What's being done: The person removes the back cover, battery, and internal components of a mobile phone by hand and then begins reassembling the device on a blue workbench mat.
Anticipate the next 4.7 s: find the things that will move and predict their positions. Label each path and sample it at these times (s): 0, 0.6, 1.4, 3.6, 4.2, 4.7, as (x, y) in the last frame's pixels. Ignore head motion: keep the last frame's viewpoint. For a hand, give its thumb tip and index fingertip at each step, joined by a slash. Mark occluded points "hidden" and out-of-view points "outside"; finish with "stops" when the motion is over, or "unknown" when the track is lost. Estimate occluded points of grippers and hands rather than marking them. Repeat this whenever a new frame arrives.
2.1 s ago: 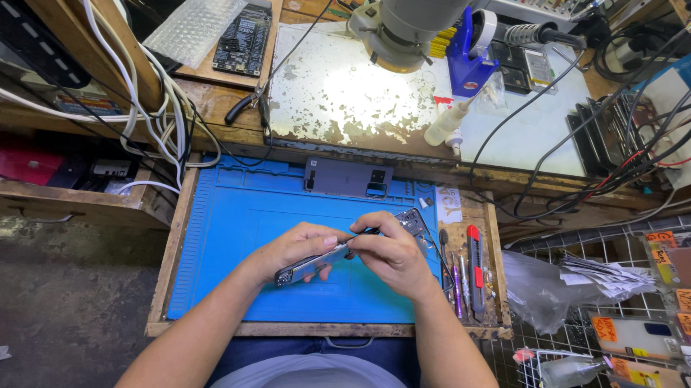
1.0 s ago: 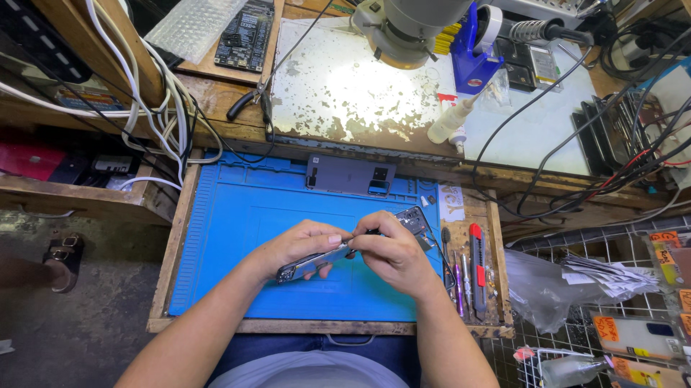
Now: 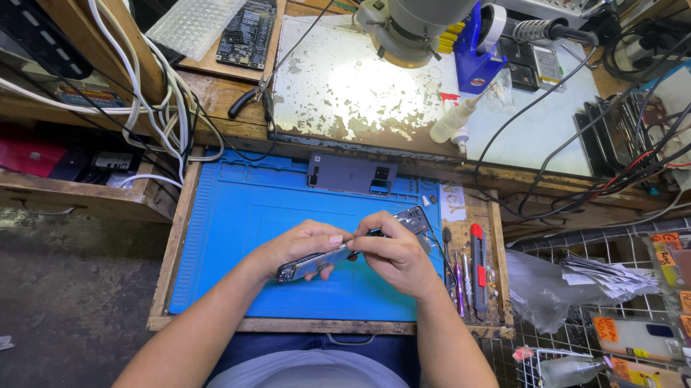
opened smartphone body with exposed battery: (327, 257) (327, 258) (321, 259) hidden hidden (301, 248)

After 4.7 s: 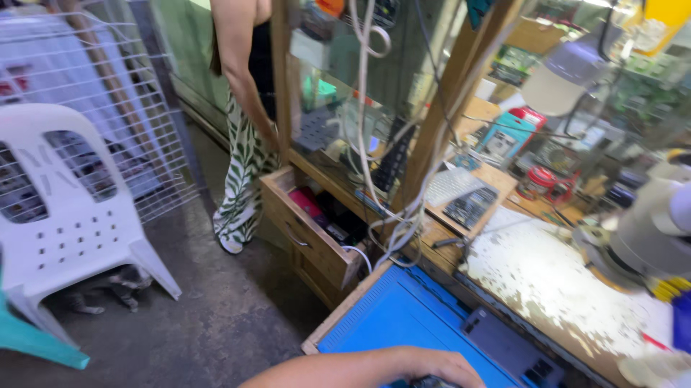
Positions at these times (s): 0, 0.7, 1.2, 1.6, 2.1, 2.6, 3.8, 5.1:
opened smartphone body with exposed battery: (434, 384) outside outside outside outside outside outside (489, 387)
left hand: outside (486, 387)/outside (486, 387)/outside outside outside outside (487, 382)/outside (489, 380)/(491, 371)
right hand: outside/(473, 372) outside outside outside outside outside outside/(527, 379) outside/(522, 387)

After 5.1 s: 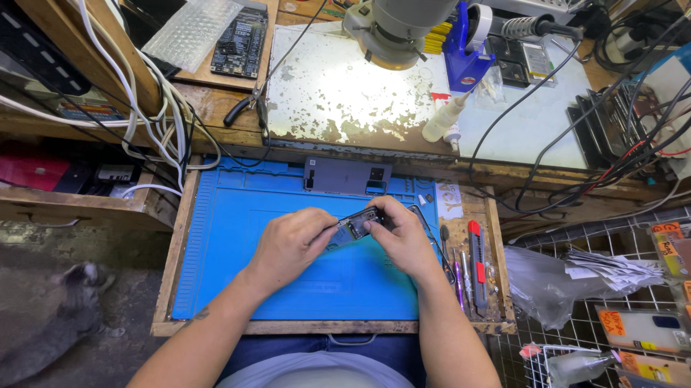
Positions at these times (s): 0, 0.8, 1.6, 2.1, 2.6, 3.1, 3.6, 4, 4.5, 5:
opened smartphone body with exposed battery: (340, 235) (342, 231) (345, 230) (341, 231) (348, 230) (350, 229) (346, 230) (346, 222) (342, 223) (345, 227)
left hand: (335, 233)/(333, 224) (334, 239)/(335, 229) (332, 240)/(341, 224) (335, 234)/(337, 226) (345, 229)/(338, 224) (345, 225)/(341, 222) (342, 221)/(345, 217) (343, 225)/(342, 210) (342, 225)/(338, 214) (337, 230)/(343, 221)
right hand: (365, 225)/(366, 211) (365, 223)/(367, 209) (366, 223)/(368, 209) (366, 223)/(368, 210) (368, 224)/(371, 210) (370, 223)/(372, 207) (371, 219)/(371, 204) (372, 221)/(373, 200) (365, 230)/(354, 216) (369, 230)/(352, 217)

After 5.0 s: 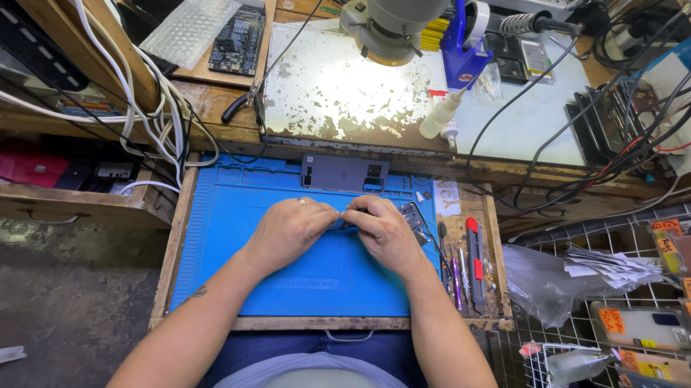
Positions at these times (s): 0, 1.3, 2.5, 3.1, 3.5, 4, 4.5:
left hand: (329, 227)/(335, 217) (331, 226)/(325, 216) (327, 228)/(337, 215) (321, 220)/(320, 203) (319, 241)/(324, 202) (317, 255)/(326, 205) (318, 256)/(326, 208)
right hand: (362, 227)/(344, 214) (358, 228)/(342, 217) (369, 227)/(350, 212) (366, 218)/(362, 194) (366, 224)/(362, 204) (363, 228)/(357, 218) (361, 241)/(347, 234)

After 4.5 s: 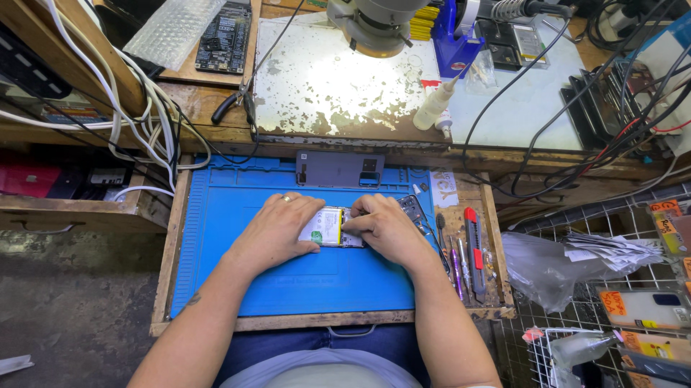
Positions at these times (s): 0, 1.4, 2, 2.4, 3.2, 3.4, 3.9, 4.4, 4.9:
left hand: (315, 252)/(321, 203) (306, 251)/(313, 202) (304, 253)/(312, 201) (305, 252)/(313, 199) (307, 251)/(313, 201) (307, 252)/(313, 201) (300, 252)/(306, 199) (300, 253)/(302, 205) (302, 255)/(302, 207)

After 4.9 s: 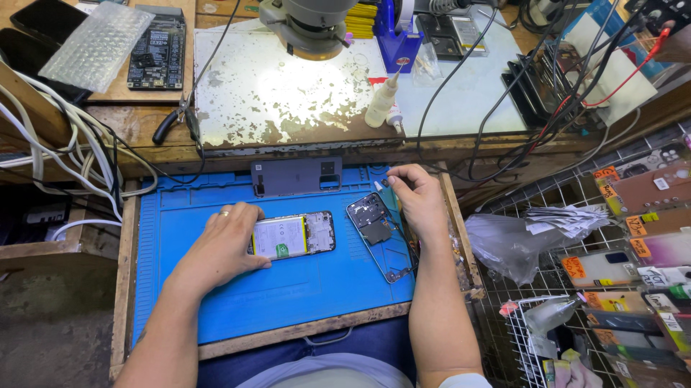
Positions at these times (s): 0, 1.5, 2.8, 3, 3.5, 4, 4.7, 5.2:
left hand: (267, 269)/(261, 219) (271, 257)/(267, 213) (244, 215)/(255, 202) (249, 214)/(257, 204) (254, 213)/(258, 205) (260, 217)/(262, 207) (265, 220)/(265, 211) (276, 237)/(272, 213)
right hand: (390, 178)/(388, 175) (381, 188)/(380, 181) (376, 199)/(375, 188) (374, 198)/(373, 188) (356, 203)/(356, 197) (337, 220)/(334, 211) (335, 220)/(337, 214) (335, 221)/(338, 217)

